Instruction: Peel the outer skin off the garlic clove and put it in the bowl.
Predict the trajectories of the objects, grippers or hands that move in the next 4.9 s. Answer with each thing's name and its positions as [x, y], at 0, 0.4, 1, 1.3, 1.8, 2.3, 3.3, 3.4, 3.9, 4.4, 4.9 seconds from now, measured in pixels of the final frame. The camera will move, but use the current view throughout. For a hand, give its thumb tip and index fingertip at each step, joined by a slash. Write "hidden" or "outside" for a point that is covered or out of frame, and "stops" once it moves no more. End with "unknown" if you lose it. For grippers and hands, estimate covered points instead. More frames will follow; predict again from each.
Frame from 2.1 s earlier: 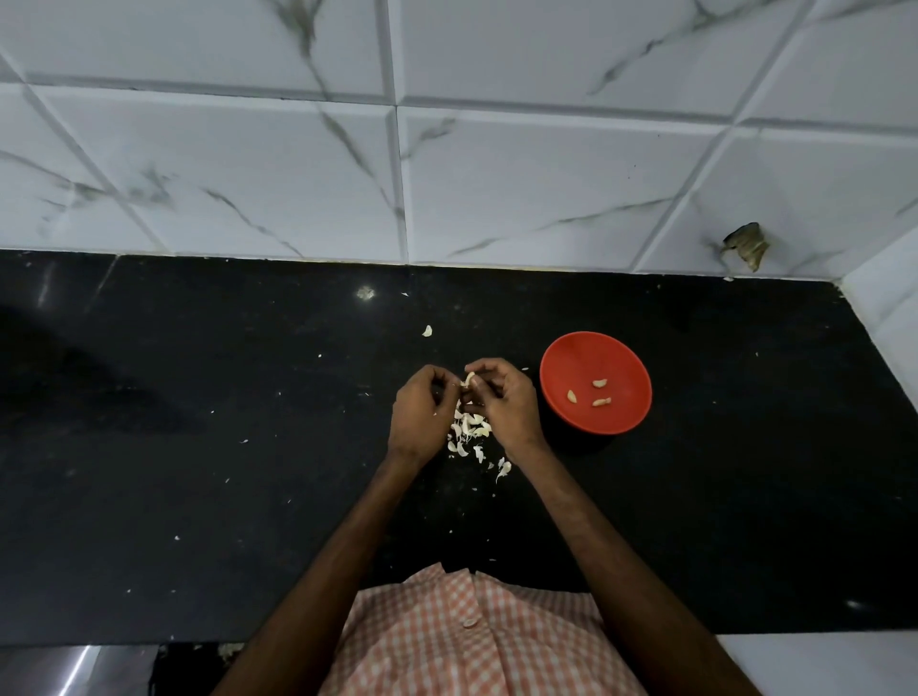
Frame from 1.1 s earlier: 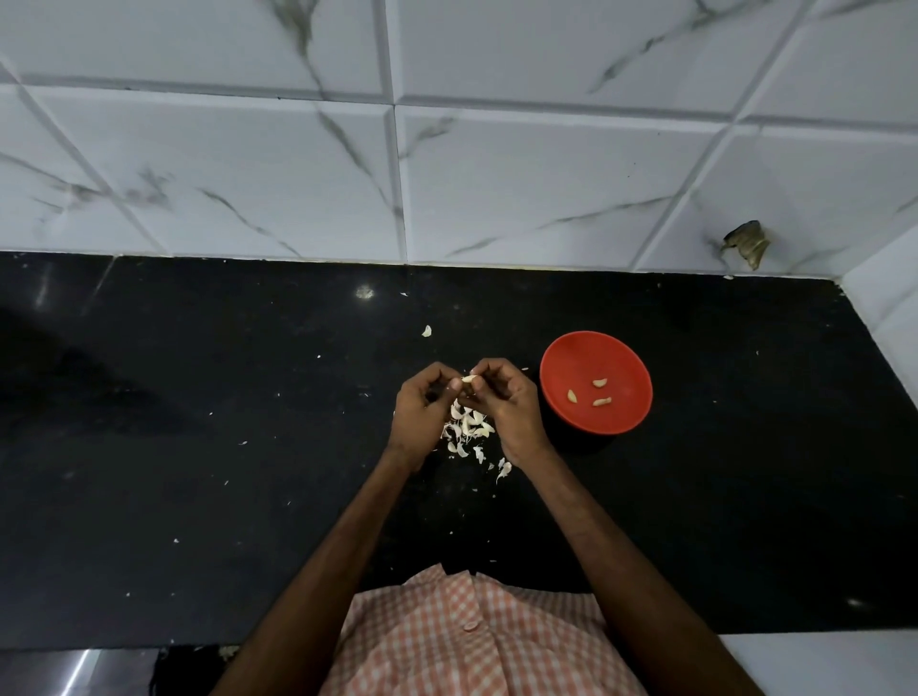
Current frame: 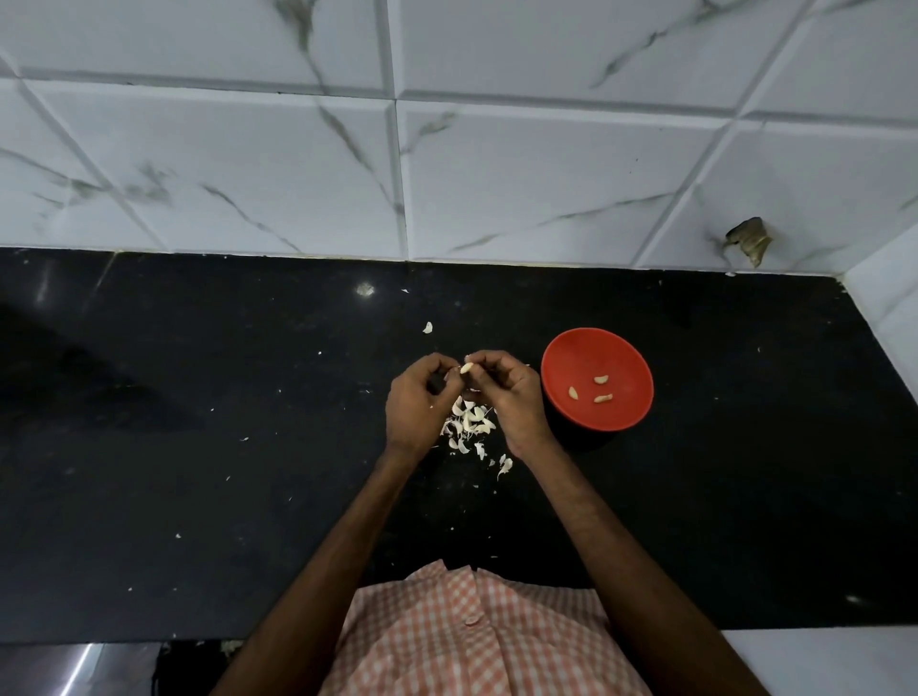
left hand: [460, 370]/[462, 373] [460, 368]/[457, 370] [429, 360]/[436, 367] [450, 392]/[436, 399] [452, 375]/[453, 368] [469, 371]/[467, 365] [468, 375]/[472, 369] [467, 375]/[472, 363] [461, 365]/[466, 357] [450, 363]/[459, 350] [449, 359]/[463, 354]
right hand: [471, 370]/[466, 362] [464, 366]/[458, 359] [474, 374]/[466, 366] [476, 375]/[469, 364] [481, 371]/[473, 364] [479, 371]/[479, 365] [484, 373]/[479, 367] [487, 371]/[483, 367] [488, 367]/[480, 365] [482, 371]/[486, 362] [479, 367]/[479, 359]

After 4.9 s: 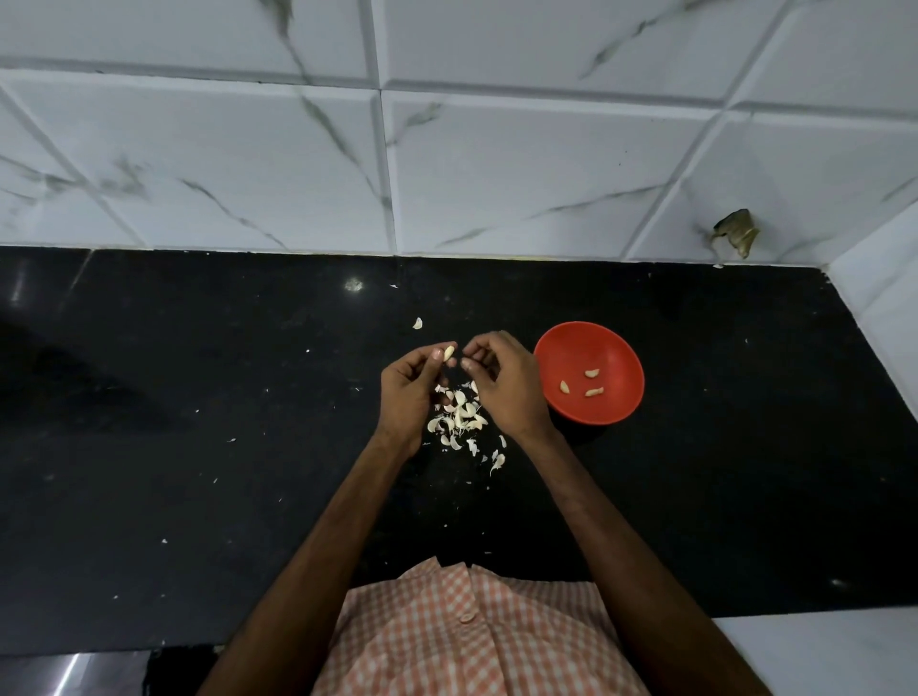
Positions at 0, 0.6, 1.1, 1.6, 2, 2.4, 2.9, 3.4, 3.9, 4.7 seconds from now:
small garlic clove: [449, 352] [455, 357] [461, 356] [461, 356] [436, 361] [449, 366] [469, 379] [572, 377] [568, 363] [568, 363]
left hand: [440, 355]/[453, 350] [445, 356]/[457, 355] [453, 359]/[457, 357] [456, 362]/[463, 353] [438, 370]/[435, 357] [448, 378]/[449, 363] [468, 386]/[466, 382] [545, 353]/[553, 350] [471, 429]/[455, 402] [450, 393]/[442, 403]
right hand: [470, 363]/[470, 355] [466, 362]/[466, 353] [471, 356]/[468, 355] [464, 359]/[469, 360] [474, 387]/[481, 382] [482, 382]/[478, 373] [503, 361]/[471, 366] [612, 351]/[574, 349] [508, 417]/[501, 394] [453, 507]/[460, 480]

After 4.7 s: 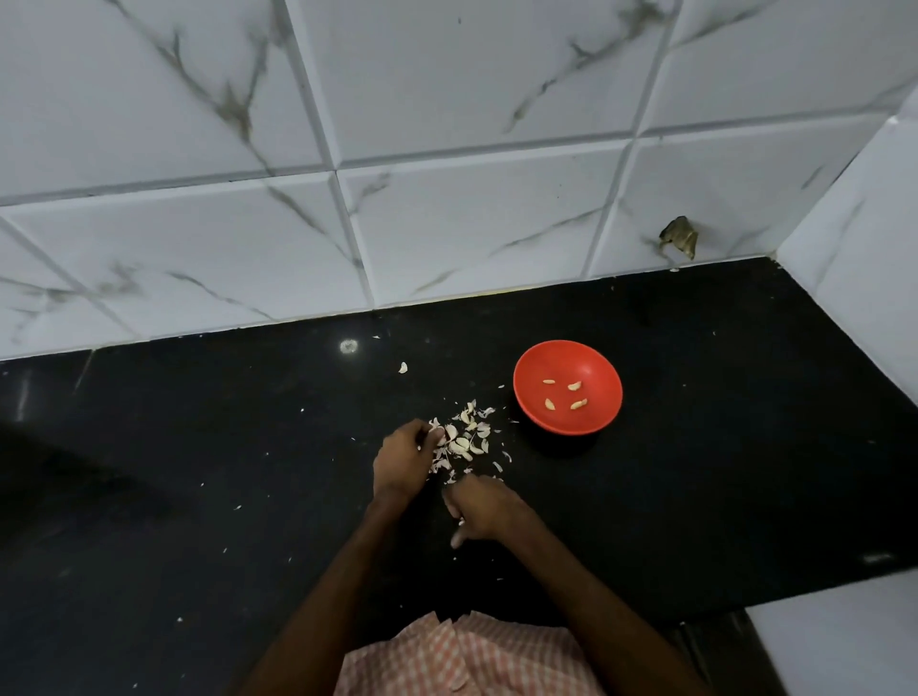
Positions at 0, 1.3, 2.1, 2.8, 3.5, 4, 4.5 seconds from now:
left hand: [439, 427]/[434, 438] [441, 430]/[434, 427] [438, 416]/[444, 420] [435, 409]/[442, 422] [441, 408]/[451, 422] [441, 409]/[447, 427] [438, 403]/[435, 439]
right hand: [458, 539]/[462, 511] [446, 418]/[439, 413] [453, 418]/[447, 411] [454, 412]/[447, 406] [456, 408]/[450, 408] [457, 413]/[451, 413] [452, 412]/[450, 416]

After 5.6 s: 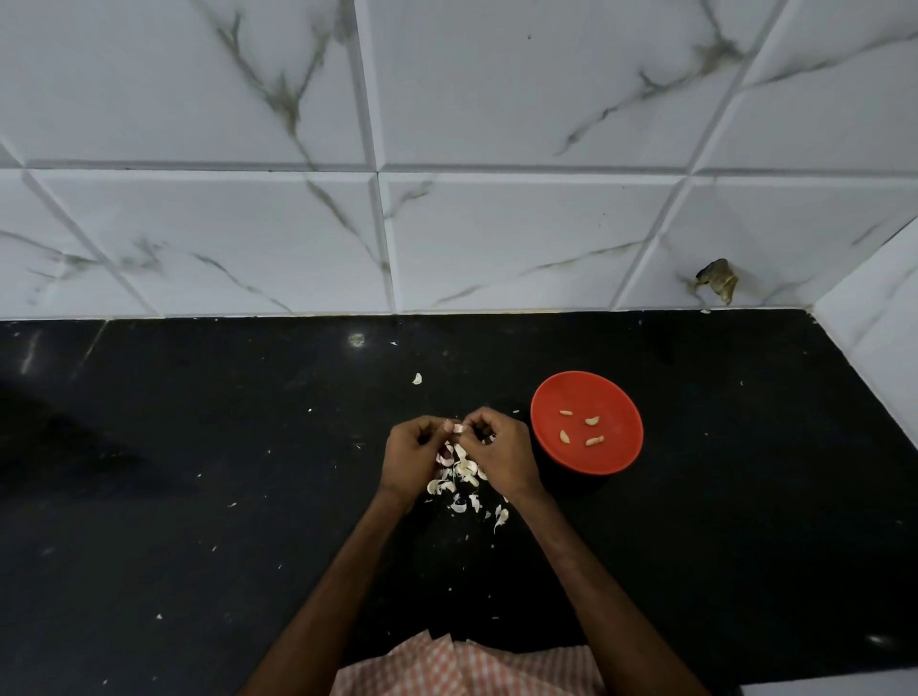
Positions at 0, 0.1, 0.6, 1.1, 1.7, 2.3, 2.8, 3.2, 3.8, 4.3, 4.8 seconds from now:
left hand: [448, 426]/[456, 430] [443, 426]/[452, 431] [439, 419]/[449, 424] [446, 431]/[445, 430] [441, 429]/[448, 431] [448, 427]/[456, 433] [451, 424]/[454, 431] [447, 424]/[445, 431] [435, 426]/[431, 420] [458, 431]/[457, 437] [450, 433]/[456, 437]
right hand: [460, 433]/[463, 436] [464, 433]/[464, 435] [472, 435]/[475, 441] [464, 444]/[474, 445] [459, 426]/[455, 420] [461, 427]/[458, 419] [460, 422]/[457, 416] [446, 427]/[447, 419] [462, 439]/[457, 431] stops

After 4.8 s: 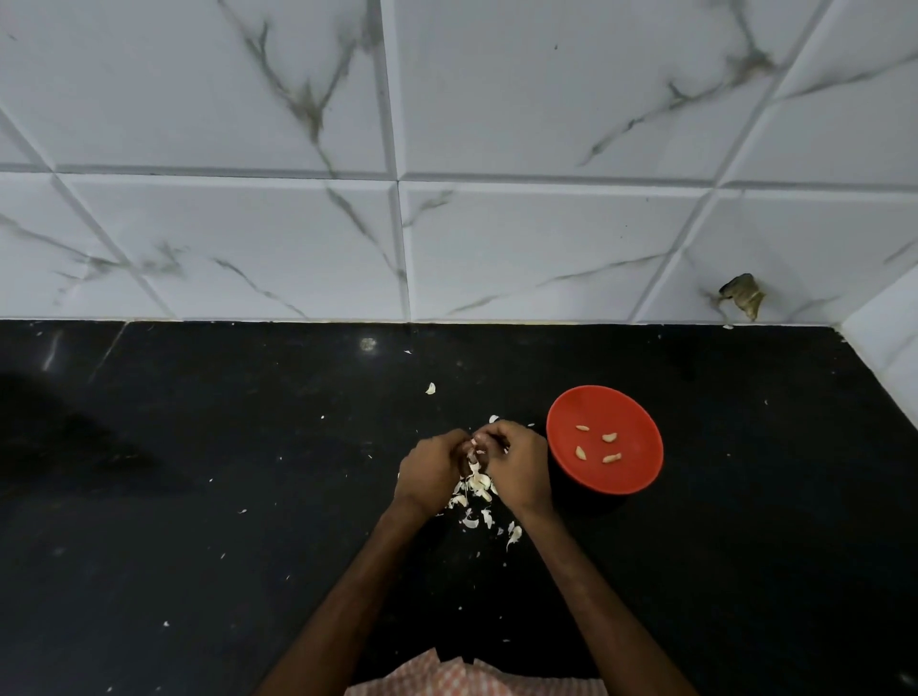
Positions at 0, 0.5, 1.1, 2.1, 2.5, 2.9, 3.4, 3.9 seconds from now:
left hand: [464, 446]/[469, 451] [468, 430]/[471, 444] [472, 433]/[470, 433] [461, 443]/[469, 434] [457, 435]/[452, 429] [458, 433]/[457, 430] stops
right hand: [481, 438]/[475, 439] [478, 438]/[468, 426] [476, 436]/[475, 431] [465, 435]/[465, 441] stops

